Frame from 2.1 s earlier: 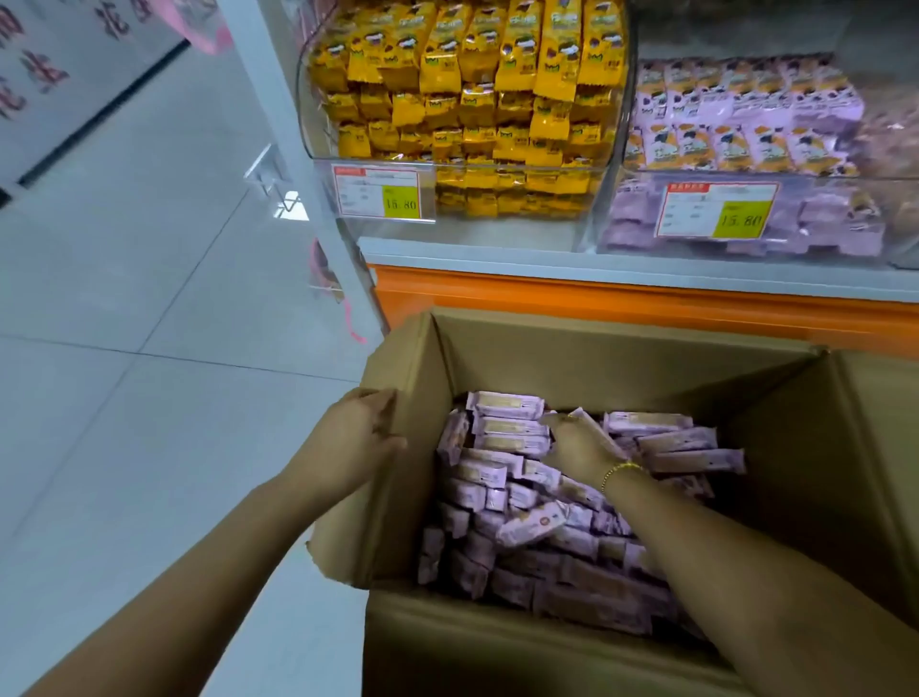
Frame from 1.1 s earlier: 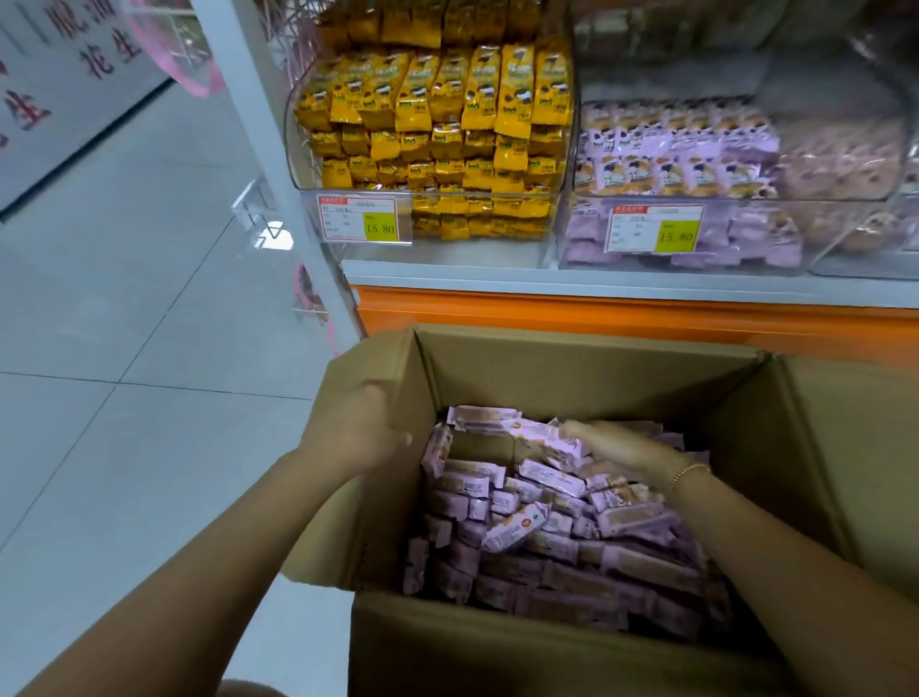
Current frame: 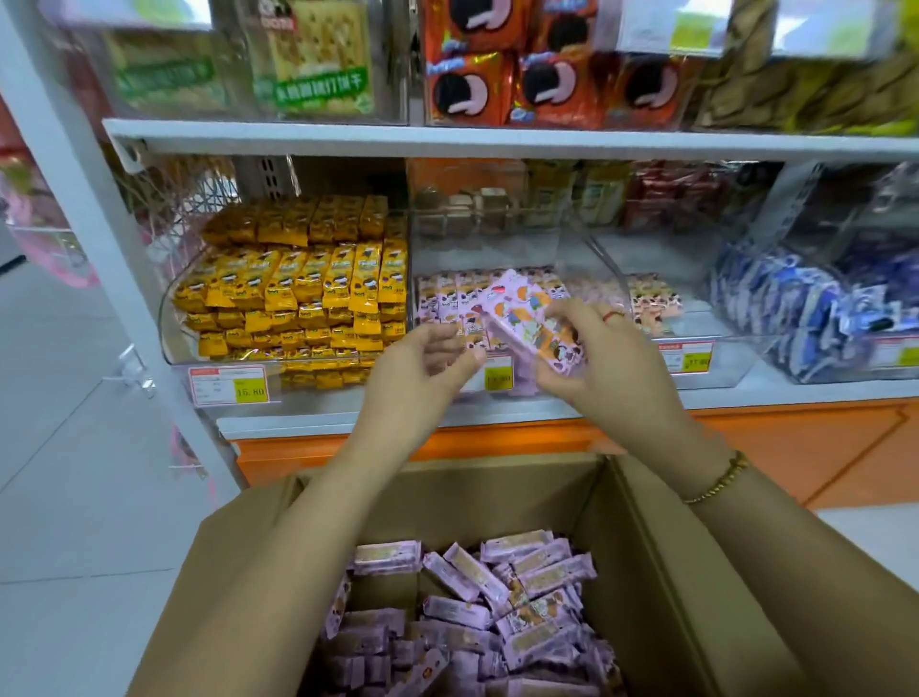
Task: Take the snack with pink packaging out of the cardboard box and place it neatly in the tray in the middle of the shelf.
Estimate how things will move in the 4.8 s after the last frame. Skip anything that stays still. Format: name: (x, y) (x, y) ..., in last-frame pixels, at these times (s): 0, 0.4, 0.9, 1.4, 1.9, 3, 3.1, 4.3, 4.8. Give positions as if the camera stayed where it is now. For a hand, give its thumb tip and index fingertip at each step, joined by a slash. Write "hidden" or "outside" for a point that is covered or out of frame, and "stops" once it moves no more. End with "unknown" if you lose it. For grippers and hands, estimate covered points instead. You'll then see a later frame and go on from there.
pair of pink snack packets: (531, 322) hidden hidden hidden (573, 324) stops
pair of pink snack packets: hidden hidden hidden hidden (538, 606) (503, 607) (478, 598) (496, 412) (509, 383)
left hand: (477, 351)/(461, 329) (460, 377)/(465, 321) (460, 373)/(465, 316) (461, 378)/(466, 320) (439, 428)/(441, 416) (349, 585)/(355, 578) (392, 587)/(391, 589) (497, 439)/(510, 415) (472, 408)/(493, 393)
right hand: (535, 366)/(547, 313) (553, 318)/(569, 293) (564, 321)/(571, 322) (578, 336)/(586, 335) (562, 329)/(564, 330) (527, 615)/(492, 578) (508, 593)/(460, 562) (535, 413)/(512, 406) (589, 378)/(574, 345)

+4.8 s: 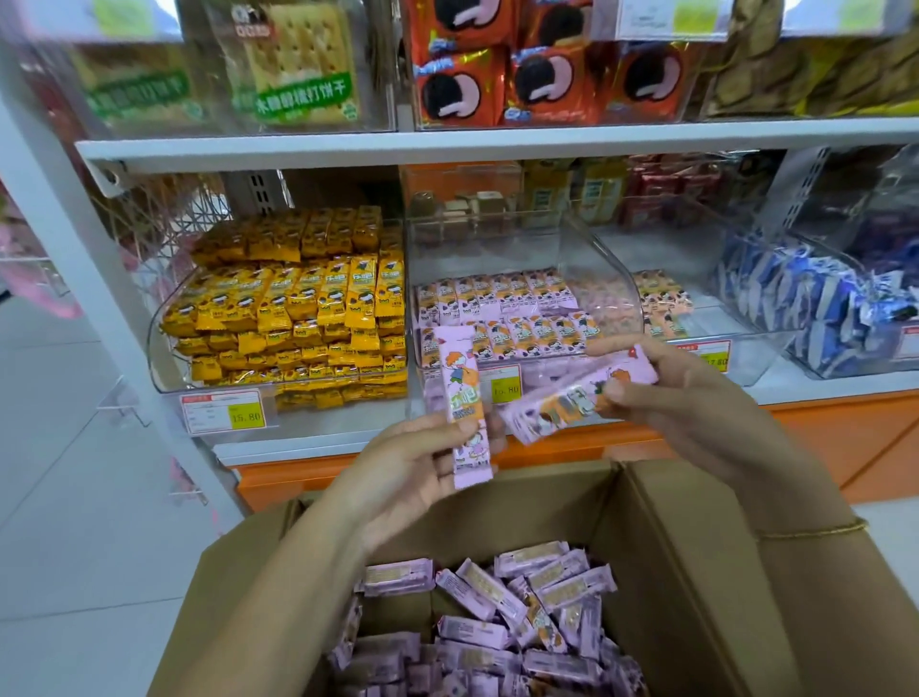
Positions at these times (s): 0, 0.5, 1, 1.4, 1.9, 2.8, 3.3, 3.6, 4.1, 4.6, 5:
pair of pink snack packets: (517, 402) (481, 385) (482, 323) (438, 294) stops
pair of pink snack packets: hidden hidden hidden hidden (448, 599) (382, 652) (397, 658) (424, 566) (479, 537) (516, 459) (512, 447)
left hand: (478, 430)/(500, 412) (488, 410)/(497, 391) (471, 369)/(466, 339) (409, 371)/(406, 319) (386, 410)/(393, 407) (256, 651)/(257, 613) (254, 647)/(257, 627) (320, 567)/(323, 595) (480, 502)/(508, 515) (498, 497)/(503, 453) (507, 470)/(514, 439)
right hand: (603, 393)/(584, 357) (490, 380)/(499, 376) (480, 364)/(505, 326) (432, 299)/(441, 289) (443, 300)/(451, 308) (373, 681)/(405, 651) (413, 658)/(425, 647) (472, 603)/(439, 559) (531, 511)/(474, 462) (529, 483)/(535, 434) (555, 456)/(544, 445)

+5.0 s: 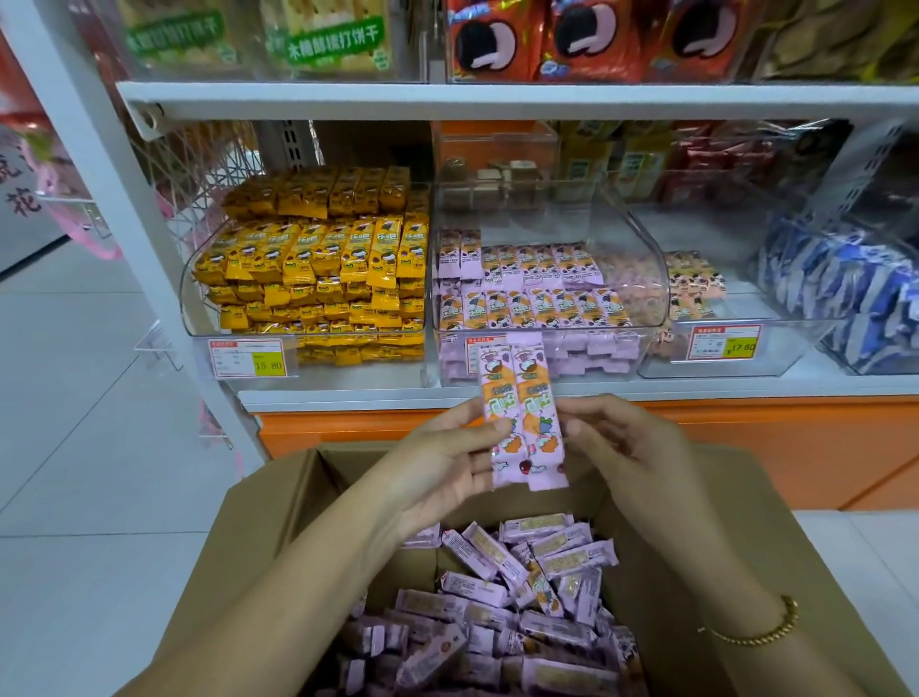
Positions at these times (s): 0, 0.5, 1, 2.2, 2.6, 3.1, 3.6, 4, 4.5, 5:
pair of pink snack packets: (520, 411) (506, 413) (517, 249) (501, 252) stops
pair of pink snack packets: hidden hidden hidden (446, 629) (418, 650) (419, 647) (425, 640) (447, 586) (492, 490) (529, 462)
left hand: (514, 433)/(524, 406) (493, 386)/(501, 398) (420, 347)/(419, 322) (294, 579)/(283, 533) (280, 603)/(266, 536) (282, 603)/(273, 545) (281, 606)/(274, 546) (333, 562)/(336, 514) (433, 474)/(435, 474) (491, 481)/(501, 447)
right hand: (563, 424)/(552, 412) (533, 412)/(506, 363) (508, 259)/(535, 269) (469, 611)/(461, 569) (420, 668)/(401, 607) (401, 641)/(416, 622) (398, 626)/(438, 597) (441, 579)/(455, 569) (515, 481)/(522, 459) (552, 432)/(552, 417)

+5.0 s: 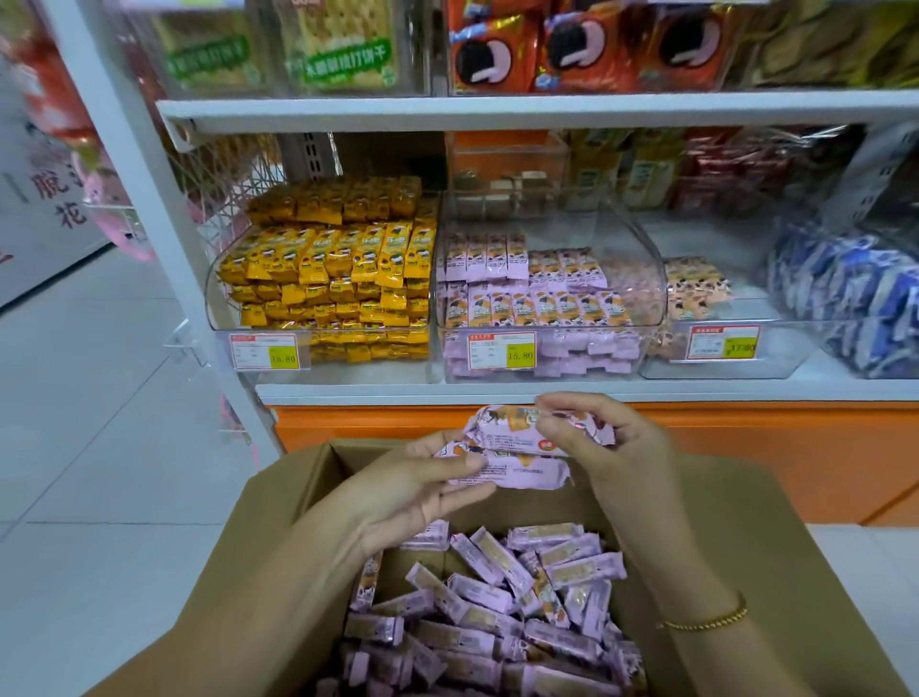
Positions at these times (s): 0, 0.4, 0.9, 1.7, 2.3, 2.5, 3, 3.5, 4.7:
pair of pink snack packets: (520, 447) (526, 418) (519, 463) (500, 363) (545, 253) stops
pair of pink snack packets: hidden hidden hidden hidden hidden hidden (452, 583) (452, 583) (444, 539)
left hand: (484, 466)/(497, 437) (485, 436)/(488, 411) (514, 447)/(516, 437) (497, 344)/(505, 345) (469, 371)/(472, 331) (458, 355)/(468, 342) (374, 473)/(384, 469) (289, 566)/(286, 520) (328, 506)/(332, 483)
right hand: (542, 419)/(542, 404) (565, 432)/(567, 395) (578, 455)/(526, 457) (502, 422)/(504, 346) (528, 241)/(562, 255) (532, 251)/(551, 261) (468, 445)/(491, 448) (449, 613)/(499, 567) (440, 541)/(454, 539)

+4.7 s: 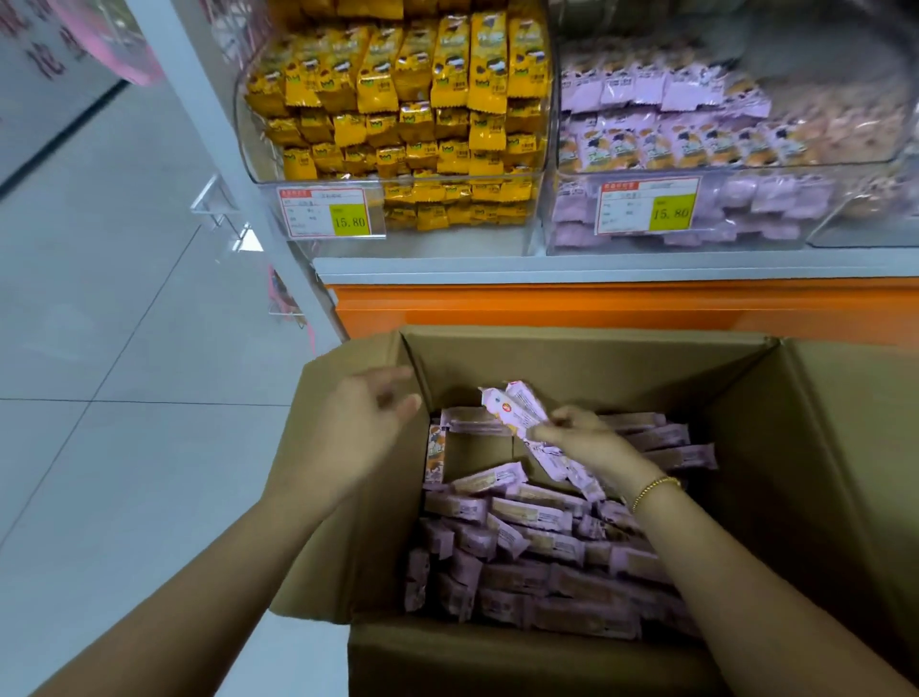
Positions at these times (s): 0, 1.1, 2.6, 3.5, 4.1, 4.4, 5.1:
pair of pink snack packets: (531, 430) (708, 362) (733, 254) (761, 12) (747, 31) (749, 41) (757, 55)
left hand: (414, 398)/(415, 373) (686, 338)/(690, 359) (719, 283)/(725, 259) (614, 239)/(626, 167) (599, 258)/(618, 189) (635, 194)/(653, 110) (594, 311)/(561, 338)
right hand: (525, 431)/(538, 428) (729, 375)/(727, 356) (772, 296)/(776, 264) (765, 53)/(781, 22) (756, 73)/(756, 53) (746, 96)/(761, 39) (668, 240)/(728, 277)

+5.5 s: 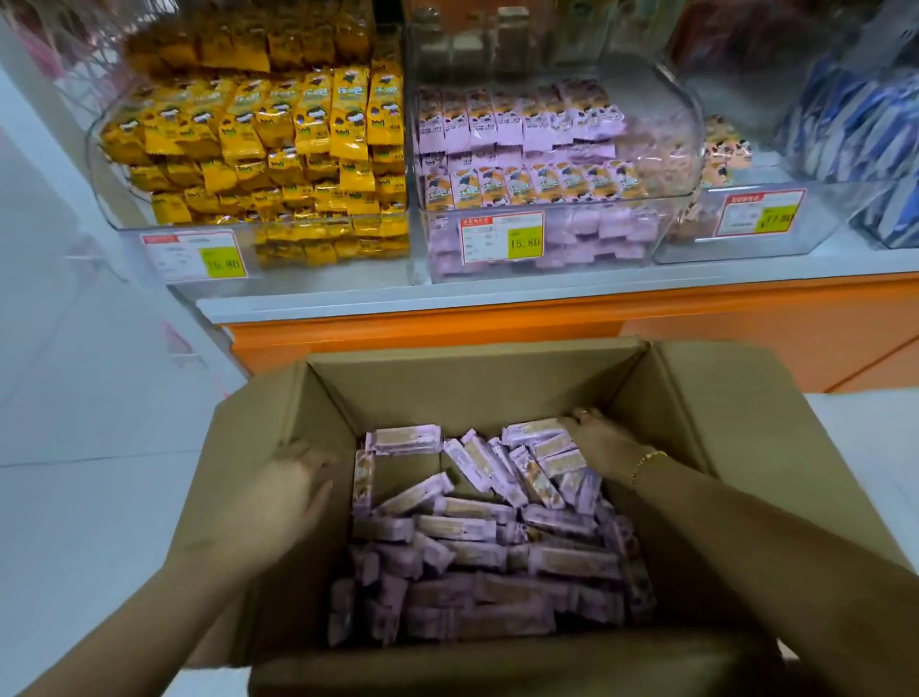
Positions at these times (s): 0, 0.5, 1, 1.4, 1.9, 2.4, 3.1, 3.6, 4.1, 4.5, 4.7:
pair of pink snack packets: (560, 454) (556, 465) (494, 405) (500, 380) (460, 235) (484, 160) (450, 178) stops
pink snack packet: (404, 438) (404, 438) (404, 438) (404, 438) (404, 438) (404, 438) (404, 438) (404, 438) (392, 439) (386, 438) (383, 440)
left hand: (327, 493)/(332, 480) (334, 470)/(338, 454) (465, 407)/(463, 379) (481, 365)/(493, 353) (449, 224)/(456, 216) (433, 245)/(405, 184) (385, 285)/(382, 296) (290, 491)/(272, 435) (294, 478)/(285, 433) (293, 477)/(289, 437) (294, 476)/(286, 441)
right hand: (588, 435)/(562, 408) (561, 483)/(575, 462) (529, 419)/(479, 411) (540, 375)/(487, 391) (492, 297)/(502, 201) (491, 172)/(523, 137) (454, 194)/(471, 212) (495, 465)/(493, 453) (421, 439)/(425, 446) (405, 451)/(413, 448) (399, 449)/(412, 446)

